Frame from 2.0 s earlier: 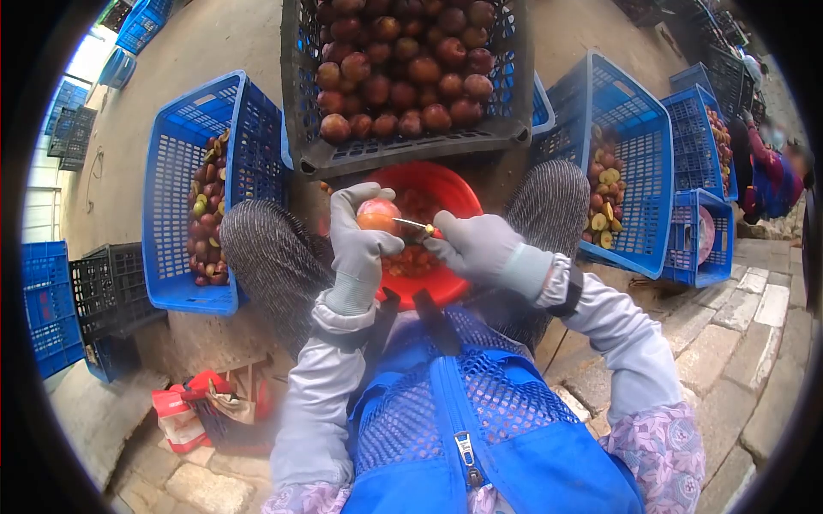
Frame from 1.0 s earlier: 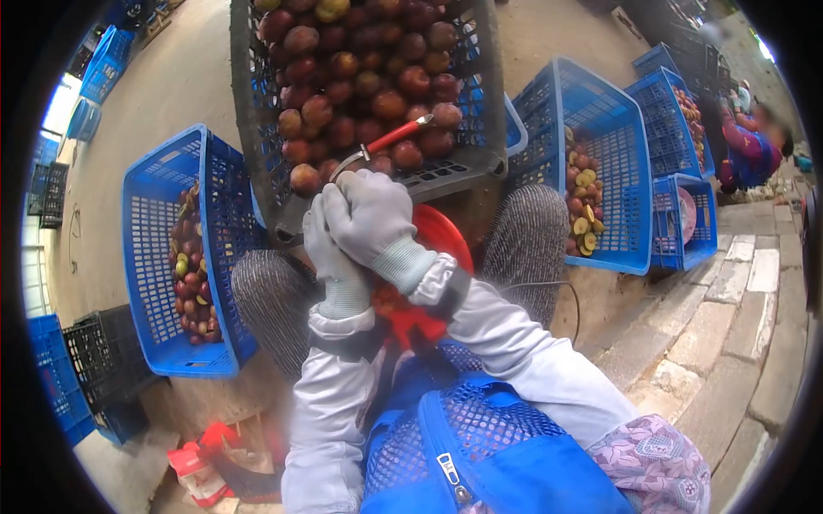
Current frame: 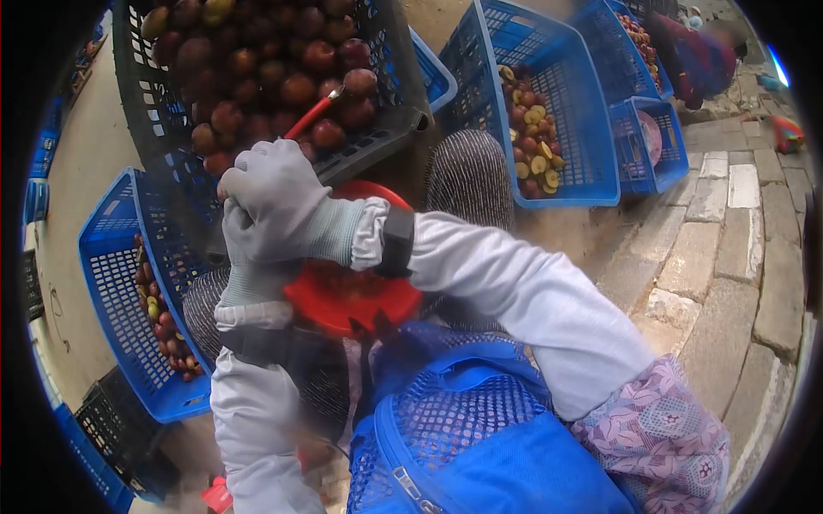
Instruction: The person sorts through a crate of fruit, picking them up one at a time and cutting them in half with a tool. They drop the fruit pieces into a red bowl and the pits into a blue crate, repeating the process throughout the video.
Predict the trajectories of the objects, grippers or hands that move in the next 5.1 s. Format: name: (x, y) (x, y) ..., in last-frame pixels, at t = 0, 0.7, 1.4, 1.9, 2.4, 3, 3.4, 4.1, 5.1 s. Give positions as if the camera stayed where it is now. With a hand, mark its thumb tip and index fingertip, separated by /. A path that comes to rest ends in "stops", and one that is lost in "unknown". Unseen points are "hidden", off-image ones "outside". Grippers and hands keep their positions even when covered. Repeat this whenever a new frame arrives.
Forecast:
red-handled curved knife: (298, 128) (298, 128) (298, 128) (298, 128) (298, 128) (282, 129) (312, 188) (321, 291) (333, 290)
red plum: hidden (220, 190) (221, 167) (222, 150) (232, 181) (179, 205) (208, 265) (263, 316) (285, 313)
left hand: (274, 197)/(263, 179) (267, 175)/(255, 172) (279, 203)/(246, 178) (258, 167)/(229, 156) (205, 155)/(244, 133) (139, 215)/(177, 172) (165, 278)/(193, 223) (229, 333)/(249, 280) (261, 334)/(272, 269)
right hand: (236, 212)/(235, 201) (228, 174)/(242, 170) (217, 201)/(210, 194) (209, 161)/(219, 146) (242, 85)/(240, 102) (307, 123)/(304, 110) (318, 195)/(318, 195) (340, 321)/(328, 298) (350, 322)/(330, 295)

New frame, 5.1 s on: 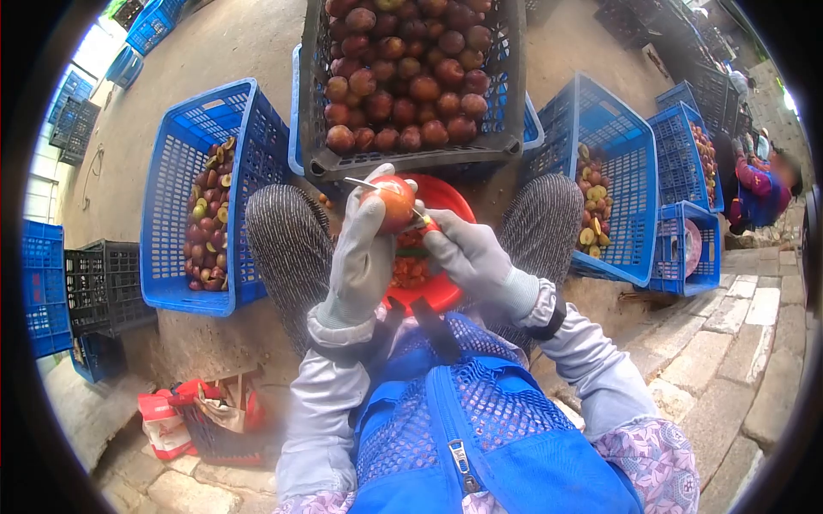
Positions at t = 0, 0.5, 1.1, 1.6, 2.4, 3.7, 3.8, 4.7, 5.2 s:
red-handled curved knife: (419, 220) (449, 234) (456, 235) (453, 232) (457, 231) (420, 112) stops
red plum: (388, 203) (412, 214) (407, 208) (411, 205) (392, 208) (371, 173) (382, 177) (399, 180) (409, 181)
left hand: (368, 201)/(391, 173) (438, 228)/(420, 187) (432, 221)/(424, 190) (425, 212)/(424, 175) (419, 224)/(378, 172) (369, 178)/(366, 150) (372, 171)/(371, 153) (403, 149)/(389, 147) (410, 133)/(413, 152)
right hand: (428, 241)/(418, 220) (446, 248)/(433, 220) (443, 243)/(433, 222) (449, 241)/(434, 222) (451, 235)/(442, 216) (376, 131)/(374, 147) (381, 139)/(383, 154) (371, 126)/(384, 143) (361, 118)/(372, 122)

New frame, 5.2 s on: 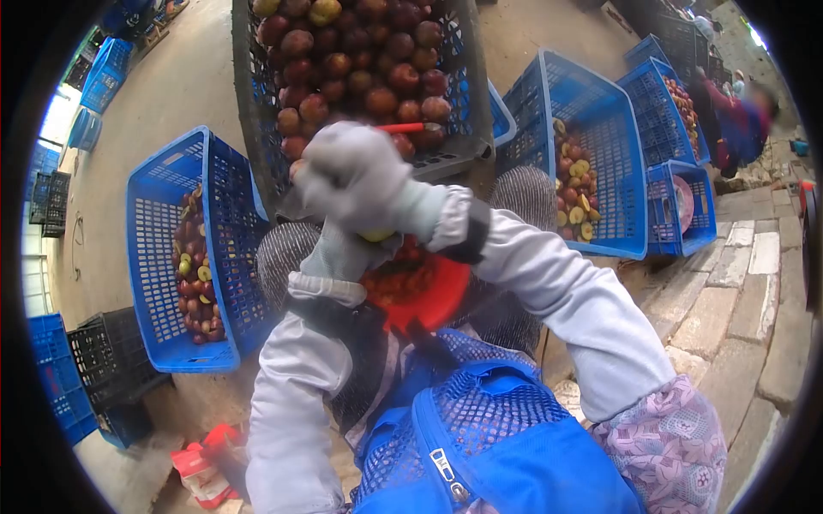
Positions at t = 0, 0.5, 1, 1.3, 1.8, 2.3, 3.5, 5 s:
red-handled curved knife: (391, 128) (391, 128) (374, 132) (383, 124) (417, 94) (402, 191) (399, 217) (403, 237)
red plum: (374, 231) (210, 241) hidden hidden hidden hidden hidden hidden
red and yellow plum: hidden hidden hidden hidden (309, 117) (367, 203) (360, 214) (380, 219)
left hand: (365, 174)/(373, 192) (216, 222)/(205, 205) (336, 109)/(306, 92) (332, 117)/(310, 93) (275, 103)/(317, 94) (332, 194)/(358, 165) (327, 215)/(344, 178) (374, 228)/(392, 187)
right hand: (305, 181)/(319, 179) (601, 132)/(609, 139) (397, 146)/(392, 134) (410, 146)/(400, 134) (418, 112)/(411, 116) (400, 210)/(410, 206) (400, 233)/(412, 233) (400, 250)/(397, 239)

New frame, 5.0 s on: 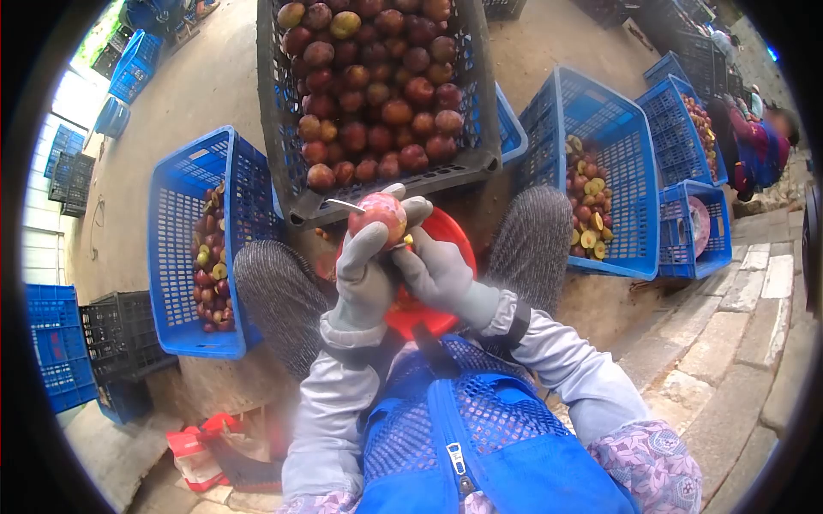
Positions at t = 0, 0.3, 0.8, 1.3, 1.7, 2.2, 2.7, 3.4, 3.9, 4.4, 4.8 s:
red-handled curved knife: (401, 239) (487, 183) (405, 242) (405, 242) (409, 247) (409, 247) (416, 243) (417, 230) (414, 229) (423, 236) (461, 242)
red and yellow plum: (378, 220) (305, 211) (360, 214) (370, 219) (371, 218) (377, 221) (389, 220) (375, 219) (359, 223) (362, 239) (347, 232)
left hand: (371, 227)/(393, 192) (280, 211)/(318, 185) (321, 215)/(365, 187) (334, 215)/(379, 189) (336, 216)/(377, 187) (364, 223)/(370, 190) (397, 227)/(405, 201) (401, 235)/(399, 202) (381, 239)/(359, 195) (389, 262)/(363, 206) (373, 254)/(346, 206)
right hand: (398, 251)/(397, 241) (486, 190)/(463, 205) (402, 258)/(400, 261) (401, 259)/(401, 255) (403, 263)/(403, 252) (397, 261)/(399, 255) (407, 254)/(397, 249) (407, 243)/(406, 239) (407, 245)/(410, 240) (424, 252)/(440, 238) (473, 254)/(488, 242)

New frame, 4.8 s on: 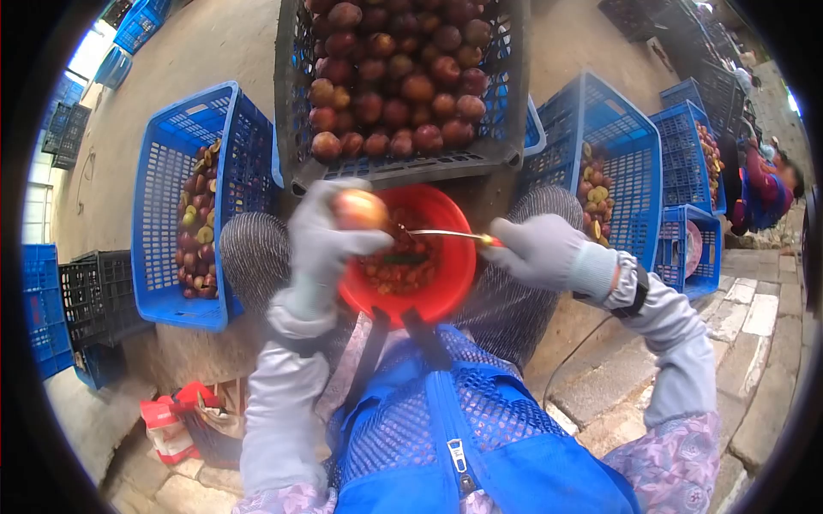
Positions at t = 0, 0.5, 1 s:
red-handled curved knife: (476, 236) (406, 102) (434, 143)
red and yellow plum: (359, 212) (340, 161) hidden
left hand: (386, 240)/(361, 183) (305, 127)/(351, 123) (325, 128)/(338, 138)
right hand: (492, 253)/(507, 242) (404, 82)/(419, 87) (351, 119)/(356, 139)

